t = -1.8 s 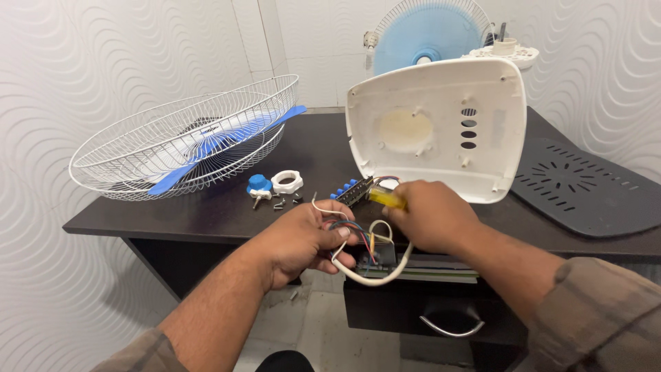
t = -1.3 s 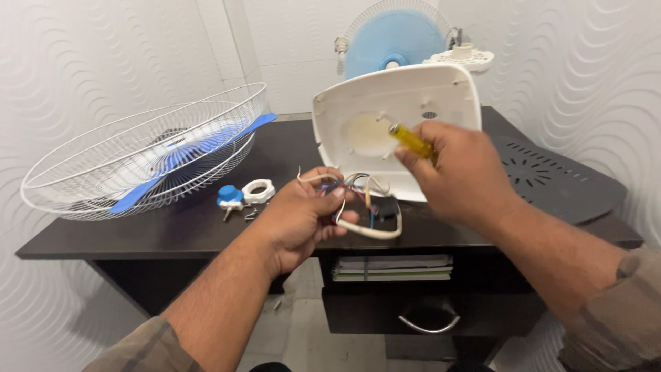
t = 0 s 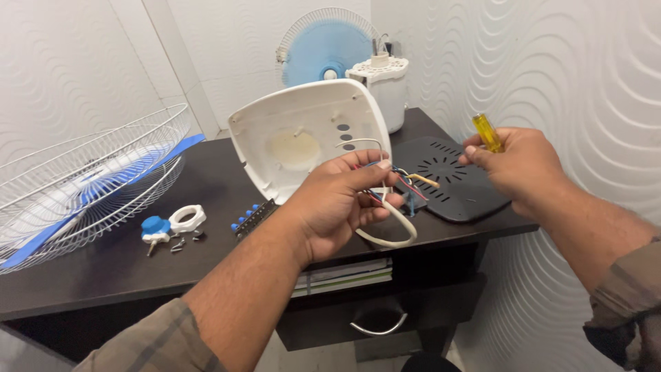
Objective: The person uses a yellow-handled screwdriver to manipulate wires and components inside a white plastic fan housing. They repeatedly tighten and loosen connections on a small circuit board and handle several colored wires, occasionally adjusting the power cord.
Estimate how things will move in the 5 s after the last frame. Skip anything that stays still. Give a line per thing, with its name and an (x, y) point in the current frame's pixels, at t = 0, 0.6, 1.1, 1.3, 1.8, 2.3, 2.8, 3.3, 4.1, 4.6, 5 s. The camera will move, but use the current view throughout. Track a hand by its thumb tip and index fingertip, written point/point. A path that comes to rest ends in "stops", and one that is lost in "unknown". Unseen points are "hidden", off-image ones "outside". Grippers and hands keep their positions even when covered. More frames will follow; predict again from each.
yellow-handled screwdriver: (492, 138) (422, 148) (379, 185) (383, 175) (369, 176) (359, 176) (342, 187) (338, 190) (341, 196) (340, 194) (365, 157)
white cable with colored wires and black capacitor: (398, 205) (363, 214) (332, 221) (326, 222) (315, 223) (320, 229) (319, 232) (317, 235) (321, 225) stops
left hand: (384, 165)/(390, 162) (354, 176)/(358, 173) (313, 175)/(325, 183) (301, 181)/(307, 198) (257, 170)/(285, 187) (284, 188)/(294, 188) (288, 190)/(301, 185) (289, 191)/(300, 199) (276, 189)/(282, 182) (284, 193)/(282, 178) (306, 198)/(309, 186)
right hand: (469, 152)/(467, 150) (397, 169)/(394, 170) (363, 197)/(366, 212) (366, 180)/(370, 195) (354, 188)/(353, 205) (342, 197)/(343, 191) (328, 213)/(325, 214) (326, 215)/(323, 217) (337, 210)/(335, 196) (322, 208)/(328, 192) (343, 163)/(340, 167)

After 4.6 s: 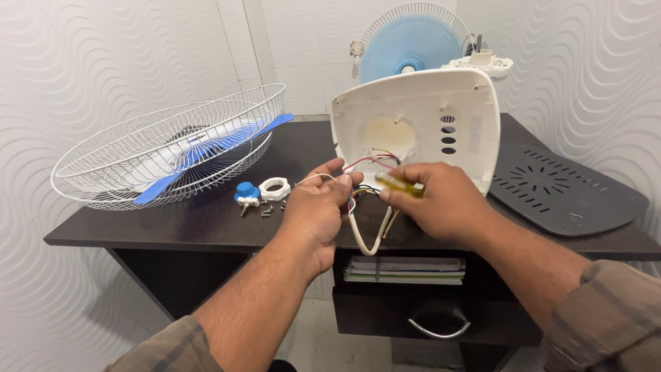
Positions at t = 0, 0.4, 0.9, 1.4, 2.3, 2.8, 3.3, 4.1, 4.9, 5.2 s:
yellow-handled screwdriver: (403, 186) (435, 151) (433, 160) (406, 160) (410, 140) (450, 119) (445, 134) (427, 141) (415, 139) (413, 140)
white cable with colored wires and black capacitor: (379, 215) (384, 215) (383, 217) (387, 220) (378, 220) (361, 184) (367, 191) (381, 203) (377, 206) (376, 205)
left hand: (349, 177)/(345, 163) (371, 184)/(372, 173) (365, 183)/(367, 176) (354, 186)/(362, 182) (343, 177)/(349, 181) (347, 148)/(341, 160) (364, 167)/(344, 164) (385, 150)/(376, 155) (384, 152)/(378, 154) (386, 149)/(383, 153)
right hand: (384, 196)/(389, 183) (411, 155)/(406, 159) (409, 166)/(409, 168) (388, 176)/(395, 142) (389, 152)/(395, 158) (418, 136)/(414, 123) (410, 140)/(415, 130) (406, 142)/(403, 135) (400, 135)/(389, 151) (396, 137)/(385, 151)

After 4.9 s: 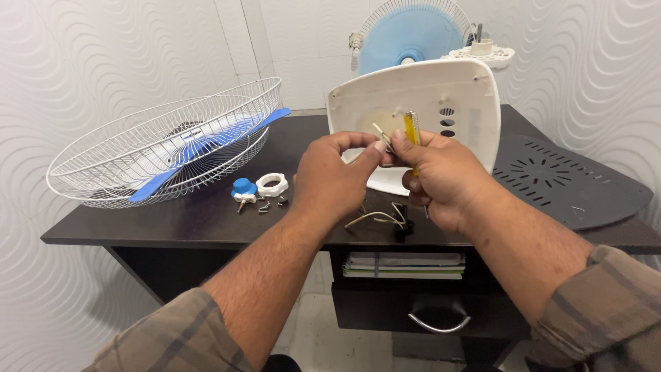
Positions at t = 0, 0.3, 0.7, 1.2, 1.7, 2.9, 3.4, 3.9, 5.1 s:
yellow-handled screwdriver: (412, 135) (410, 136) (410, 140) (419, 133) (420, 135) (425, 137) (426, 140) (424, 141) (430, 136)
white cable with colored wires and black capacitor: (374, 204) (373, 203) (372, 206) (373, 207) (371, 209) (374, 211) (370, 212) (372, 216) (366, 223)
left hand: (381, 149)/(374, 151) (383, 146)/(380, 150) (380, 147)/(379, 155) (381, 148)/(379, 150) (363, 130)/(379, 140) (366, 137)/(359, 161) (375, 156)/(367, 143) (367, 156)/(361, 161) (376, 160)/(367, 149)
right hand: (397, 132)/(386, 147) (392, 133)/(382, 147) (387, 140)/(377, 153) (403, 128)/(393, 150) (401, 129)/(390, 148) (387, 143)/(399, 144) (392, 145)/(397, 148) (390, 145)/(396, 150) (394, 138)/(395, 148)

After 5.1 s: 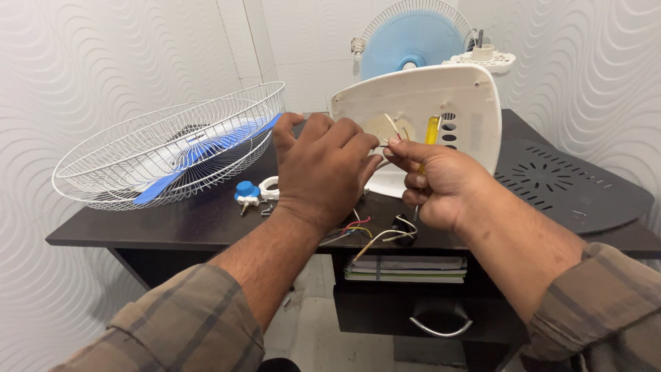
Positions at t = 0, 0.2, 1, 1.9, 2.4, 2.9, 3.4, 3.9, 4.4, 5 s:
yellow-handled screwdriver: (431, 136) (431, 137) (427, 139) (417, 151) (419, 158) (420, 151) (413, 151) (419, 140) (408, 146) (408, 148)
white cable with colored wires and black capacitor: (367, 222) (366, 222) (366, 223) (365, 225) (366, 225) (363, 222) (362, 224) (364, 227) (362, 227) (352, 249)
left hand: (377, 159)/(368, 149) (377, 153)/(368, 150) (357, 139)/(348, 135) (368, 158)/(368, 179) (378, 172)/(370, 176) (364, 152)/(361, 160) (372, 148)/(367, 155) (382, 152)/(375, 156) (376, 146)/(385, 154) (375, 152)/(375, 151)
right hand: (395, 138)/(396, 148) (394, 140)/(398, 147) (392, 143)/(395, 148) (390, 159)/(398, 161) (391, 166)/(403, 165) (390, 159)/(400, 161) (394, 157)/(387, 158) (388, 144)/(393, 141) (382, 158)/(381, 156) (381, 160)/(378, 160)

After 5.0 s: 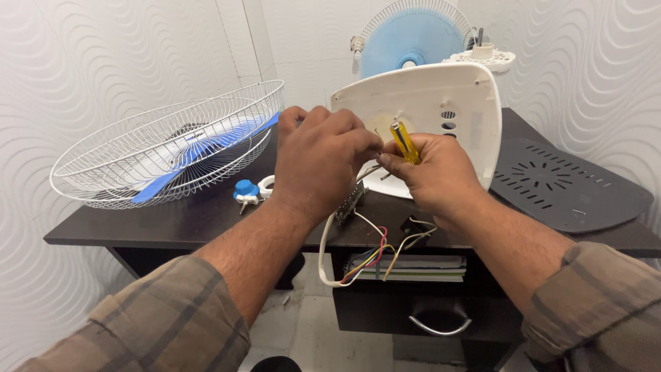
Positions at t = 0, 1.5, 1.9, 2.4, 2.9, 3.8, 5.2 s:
left hand: (374, 151)/(374, 150) (371, 156)/(375, 149) (367, 155)/(362, 156) (359, 144)/(353, 155) (336, 120)/(352, 158) (359, 140)/(351, 156) (369, 169)/(356, 179)

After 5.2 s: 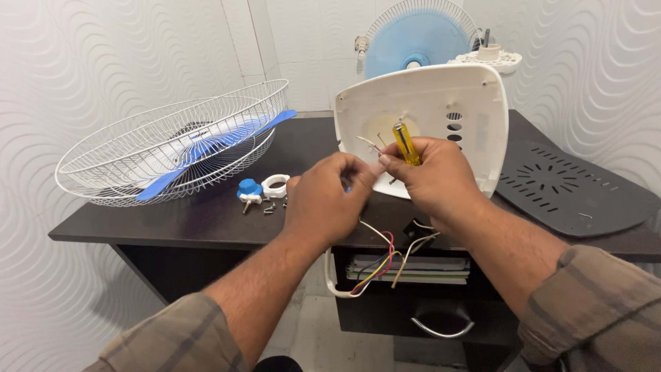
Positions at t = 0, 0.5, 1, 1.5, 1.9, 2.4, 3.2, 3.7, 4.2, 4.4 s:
yellow-handled screwdriver: (408, 148) (414, 147) (409, 165) (420, 142) (414, 147) (403, 155) stops
white cable with colored wires and black capacitor: (356, 258) (353, 271) (348, 294) (348, 270) (355, 274) (351, 273) (365, 277) stops
left hand: (375, 171)/(361, 181) (366, 165)/(362, 171) (360, 160)/(365, 170) (365, 152)/(366, 161) (377, 151)/(378, 161) (373, 153)/(369, 172) (356, 154)/(359, 159) (365, 167)/(361, 182) (368, 153)/(366, 182) (363, 146)/(354, 168)
right hand: (380, 161)/(380, 160) (382, 167)/(390, 162) (385, 180)/(385, 177) (388, 153)/(389, 157) (382, 165)/(397, 159) (380, 172)/(377, 178) (386, 174)/(385, 181) (380, 176)/(383, 186) stops

